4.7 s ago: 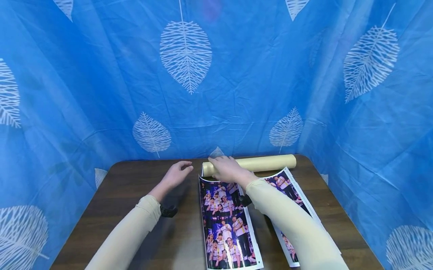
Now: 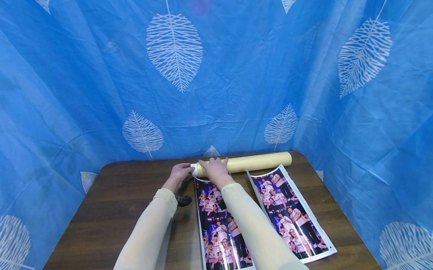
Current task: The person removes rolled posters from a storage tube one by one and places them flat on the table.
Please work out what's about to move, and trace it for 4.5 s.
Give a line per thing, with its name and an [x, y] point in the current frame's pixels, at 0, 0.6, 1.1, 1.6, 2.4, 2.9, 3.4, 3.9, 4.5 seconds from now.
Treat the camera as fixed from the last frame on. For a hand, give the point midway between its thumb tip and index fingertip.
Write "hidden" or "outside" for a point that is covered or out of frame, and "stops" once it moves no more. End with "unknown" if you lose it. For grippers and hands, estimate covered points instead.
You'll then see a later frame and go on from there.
left hand: [193, 167] [191, 167] [190, 167] [188, 167] [186, 168] [184, 168] [183, 169] [180, 169] [178, 168]

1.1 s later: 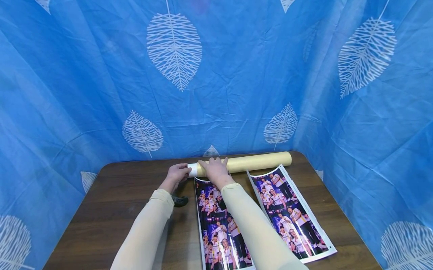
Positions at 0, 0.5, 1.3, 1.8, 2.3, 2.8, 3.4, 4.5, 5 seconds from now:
left hand: [190, 167] [188, 167] [186, 167] [184, 168] [182, 169] [180, 169] [178, 168] [175, 169] [174, 170]

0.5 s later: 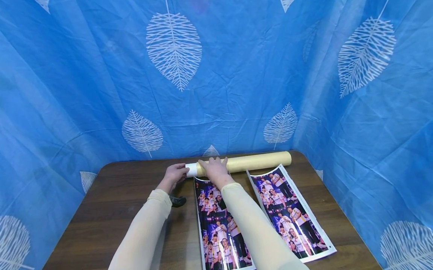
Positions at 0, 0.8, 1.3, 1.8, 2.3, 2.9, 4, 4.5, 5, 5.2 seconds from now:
left hand: [188, 167] [185, 167] [184, 168] [182, 168] [180, 168] [178, 168] [175, 169] stops

